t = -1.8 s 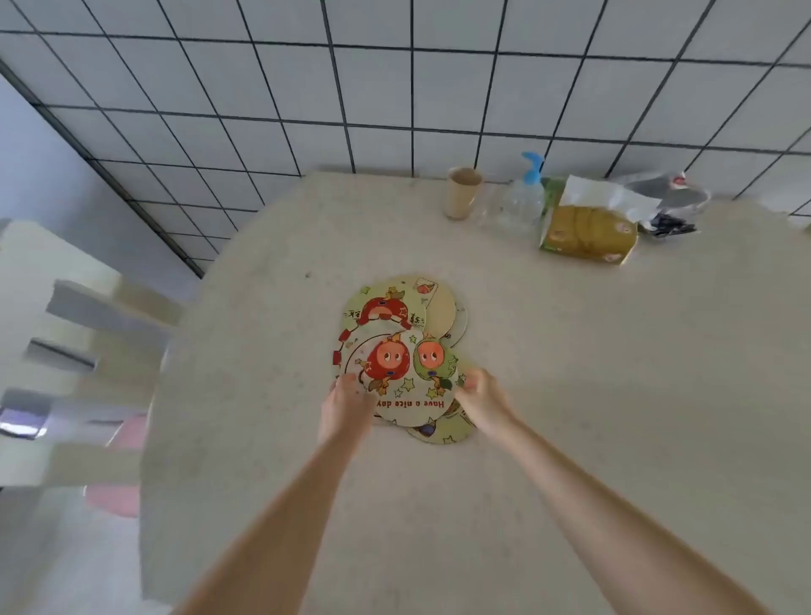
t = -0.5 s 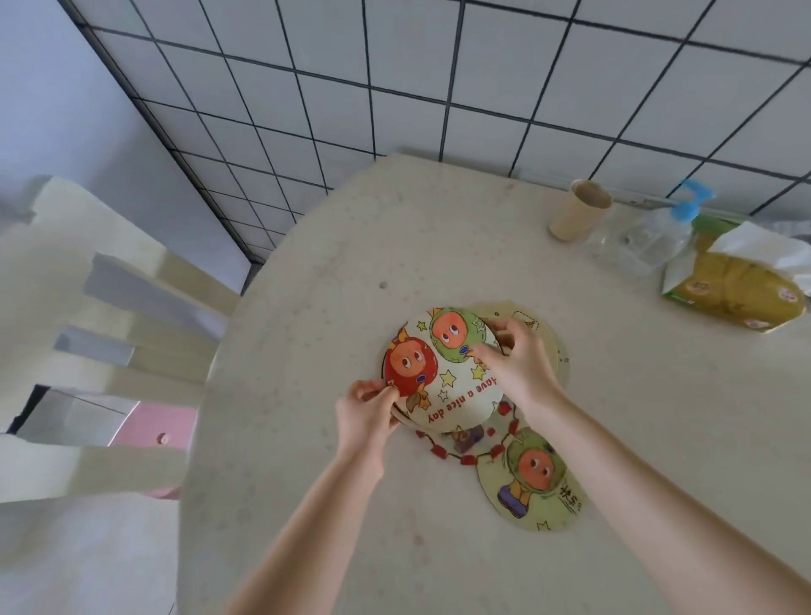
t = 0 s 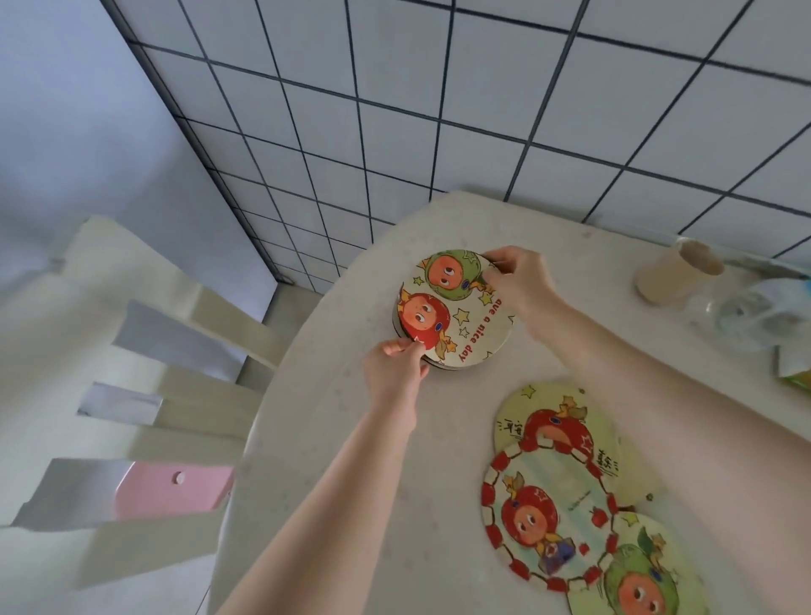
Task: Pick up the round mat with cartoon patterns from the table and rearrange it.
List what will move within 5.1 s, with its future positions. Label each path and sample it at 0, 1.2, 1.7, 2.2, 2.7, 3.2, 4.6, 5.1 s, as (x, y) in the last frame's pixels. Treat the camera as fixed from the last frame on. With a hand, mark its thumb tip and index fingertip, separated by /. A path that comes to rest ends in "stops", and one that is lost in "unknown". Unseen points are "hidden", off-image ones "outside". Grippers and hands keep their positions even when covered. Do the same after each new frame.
round 'Have a nice day' mat with two cartoon characters: (455, 308) (417, 440) (395, 498) stops
round cartoon mat with red-and-white rim: (549, 514) (549, 514) (549, 514) (549, 514) (549, 514) (556, 510) (599, 604) outside
green round mat with green-hooded character: (637, 578) (637, 578) (637, 578) (637, 578) (637, 578) (637, 578) outside outside
left hand: (420, 344)/(414, 342) (366, 478)/(361, 478) (342, 537)/(339, 534) (348, 543)/(343, 536) (468, 539)/(464, 517) (526, 531)/(514, 501) outside outside
right hand: (489, 269)/(478, 257) (450, 390)/(441, 383) (435, 474)/(433, 443) (459, 484)/(458, 456) (610, 532)/(607, 500) (611, 527)/(602, 525) outside outside

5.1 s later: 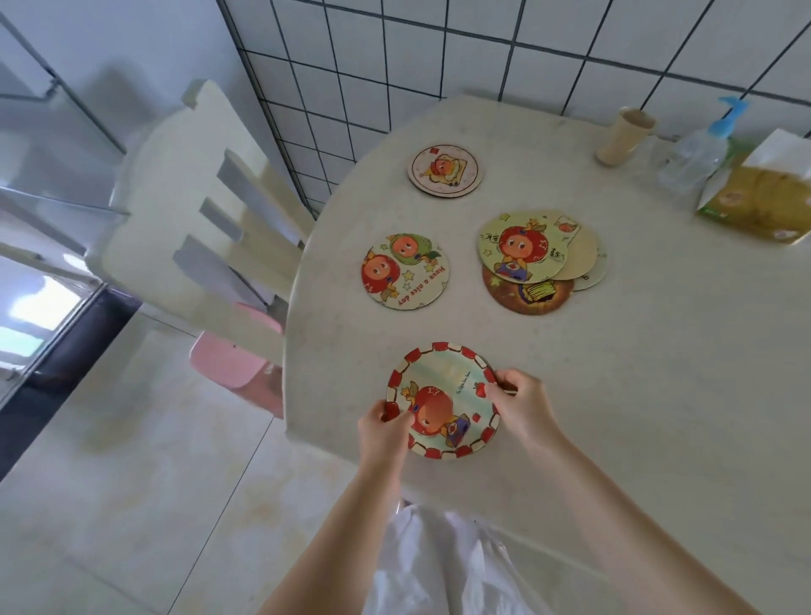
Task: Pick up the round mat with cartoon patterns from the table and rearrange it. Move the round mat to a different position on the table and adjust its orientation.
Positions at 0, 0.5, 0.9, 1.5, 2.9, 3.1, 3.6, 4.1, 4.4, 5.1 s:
round cartoon mat with red-and-white rim: (442, 399) (422, 419) (506, 439) (562, 477) stops
green round mat with green-hooded character: (442, 403) (424, 421) (392, 408) stops
green round mat with red-hooded character: (522, 246) (522, 246) (522, 246) (522, 246) (522, 246) (522, 246) (520, 251) (562, 253) (565, 253) (598, 293)
tan round mat with cartoon strip: (574, 247) (574, 247) (574, 247) (574, 247) (574, 247) (574, 247) (574, 247) (561, 249) (556, 247) (589, 290)
left hand: (409, 423)/(411, 419) (381, 448)/(386, 440) (466, 459)/(473, 442) (523, 500)/(534, 480) (506, 369)/(505, 355) (501, 308)/(498, 295) (498, 249)/(477, 226) (530, 245)/(517, 225) (530, 249)/(529, 226) (559, 282)/(544, 255)
right hand: (487, 387)/(481, 385) (463, 398)/(456, 401) (552, 427)/(549, 419) (613, 473)/(605, 459) (603, 350)/(596, 344) (585, 292)/(577, 288) (565, 263)/(563, 269) (600, 248)/(598, 250) (591, 243)/(595, 250) (640, 272)/(650, 269)

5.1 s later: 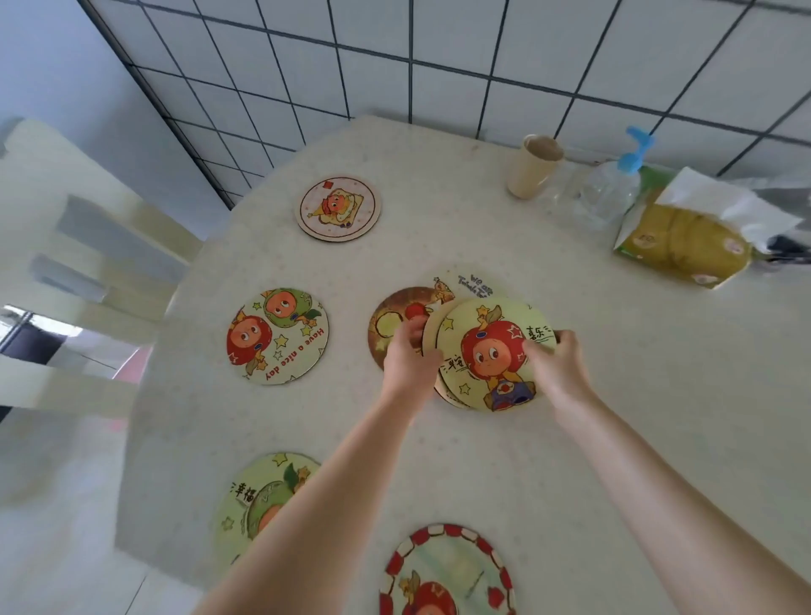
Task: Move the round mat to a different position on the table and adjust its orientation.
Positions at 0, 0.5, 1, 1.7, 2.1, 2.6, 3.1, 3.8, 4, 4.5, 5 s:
green round mat with red-hooded character: (495, 354) (617, 594) outside outside outside outside outside stops
tan round mat with cartoon strip: (480, 354) (597, 589) outside outside outside stops
brown round cartoon mat: (407, 326) (407, 326) (407, 326) (407, 326) (407, 326) (407, 326) (407, 326) (407, 326) (407, 326) (419, 333) (426, 323)
left hand: (438, 352)/(425, 318) (562, 595)/(553, 567) outside outside/(611, 610) outside outside outside (514, 481)/(514, 465) (443, 420)/(442, 404) (378, 357)/(370, 341) (401, 332)/(401, 330)
right hand: (529, 338)/(542, 333) (671, 587)/(678, 574) outside outside outside outside outside (618, 445)/(602, 441) (542, 381)/(529, 379) (470, 318)/(463, 307) (462, 309)/(454, 311)

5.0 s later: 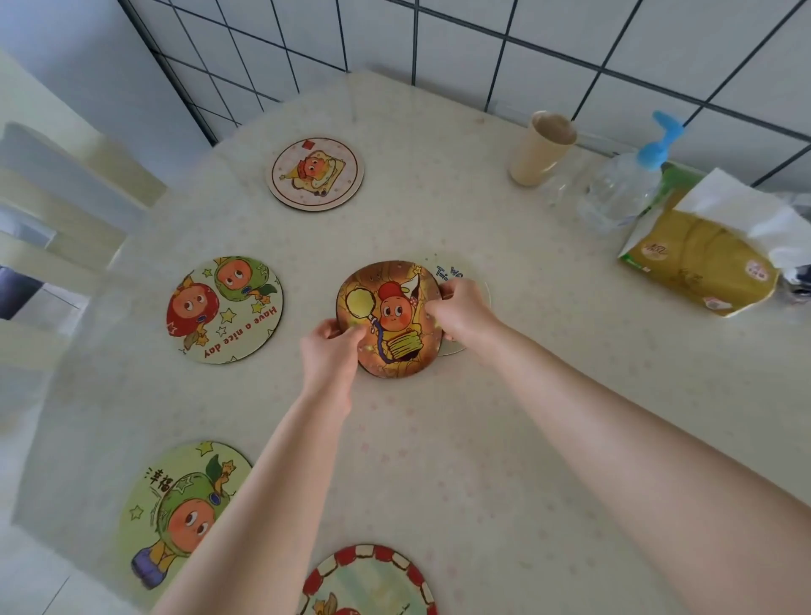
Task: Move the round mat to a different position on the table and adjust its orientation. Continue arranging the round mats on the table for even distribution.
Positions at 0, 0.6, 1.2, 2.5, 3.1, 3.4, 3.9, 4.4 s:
brown round cartoon mat: (390, 318) (435, 304) (461, 333) outside outside outside outside outside
pale round 'Twinkle Twinkle' mat: (450, 284) (436, 307) (454, 332) outside outside stops
left hand: (360, 325)/(359, 322) (413, 317)/(400, 310) (438, 350)/(431, 339) outside outside outside outside outside
right hand: (432, 308)/(424, 309) (483, 298)/(479, 287) (512, 327)/(506, 321) outside outside outside outside outside

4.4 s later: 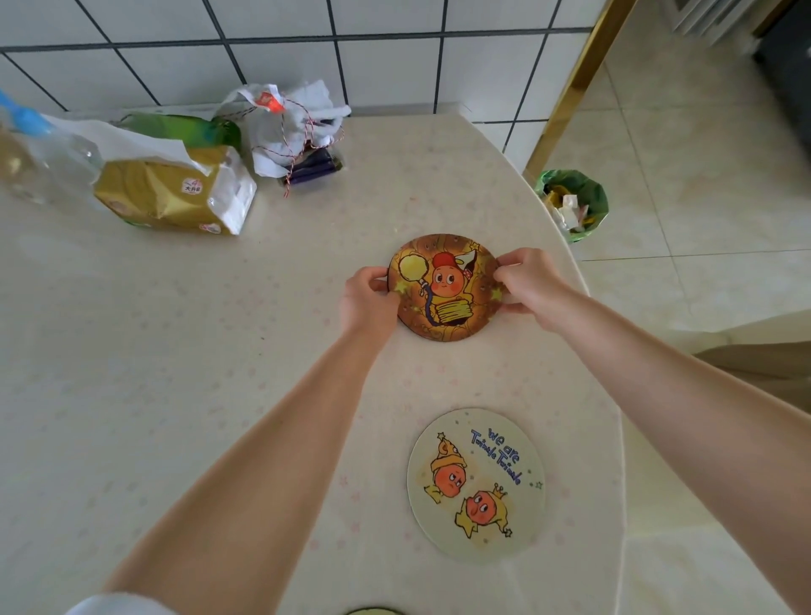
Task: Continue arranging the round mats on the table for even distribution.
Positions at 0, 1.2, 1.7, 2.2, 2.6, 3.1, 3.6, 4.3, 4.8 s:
green round mat with red-hooded character: (374, 611) (374, 611) (374, 611) (374, 611) (374, 611) (374, 611) outside outside outside
left hand: (391, 293)/(396, 273) (407, 396)/(412, 371) (420, 459)/(422, 420) (414, 491)/(421, 468) (391, 515)/(406, 496) outside outside outside outside
right hand: (500, 274)/(489, 267) (518, 382)/(505, 366) (554, 519)/(550, 496) (548, 440)/(527, 424) (555, 479)/(539, 464) outside outside outside outside

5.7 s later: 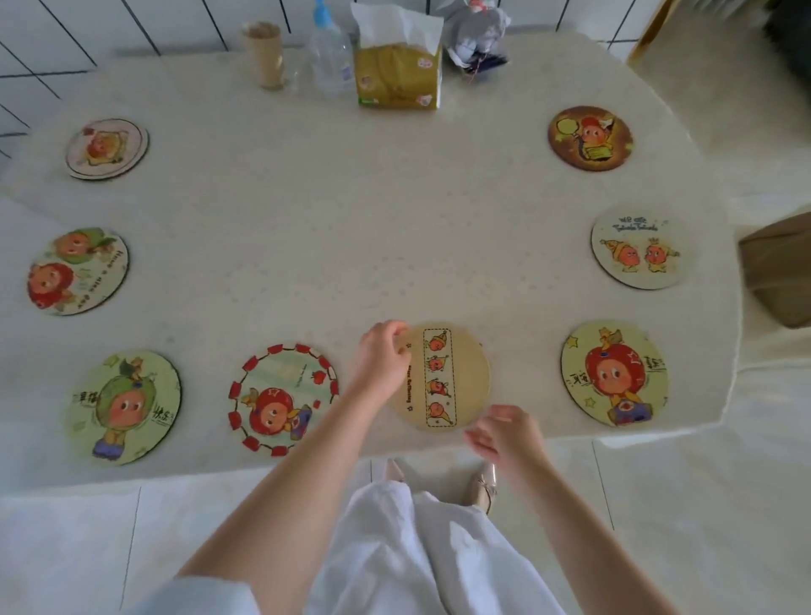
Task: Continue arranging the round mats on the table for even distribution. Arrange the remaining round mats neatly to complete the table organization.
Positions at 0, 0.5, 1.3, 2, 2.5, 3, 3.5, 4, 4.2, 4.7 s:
left hand: (405, 347)/(404, 322) (422, 335)/(430, 306) (402, 367)/(399, 356) (394, 402)/(402, 387) (371, 401)/(376, 383) (253, 436)/(253, 417) (241, 454)/(232, 428) (237, 421)/(234, 391) (229, 402)/(229, 376) (238, 396)/(238, 376)
right hand: (479, 433)/(476, 419) (466, 432)/(459, 425) (497, 357)/(489, 351) (490, 360)/(480, 354) (492, 348)/(480, 346) (365, 362)/(353, 363) (323, 359)/(325, 350) (329, 390)/(320, 390) (324, 413)/(323, 407) (338, 430)/(332, 420)

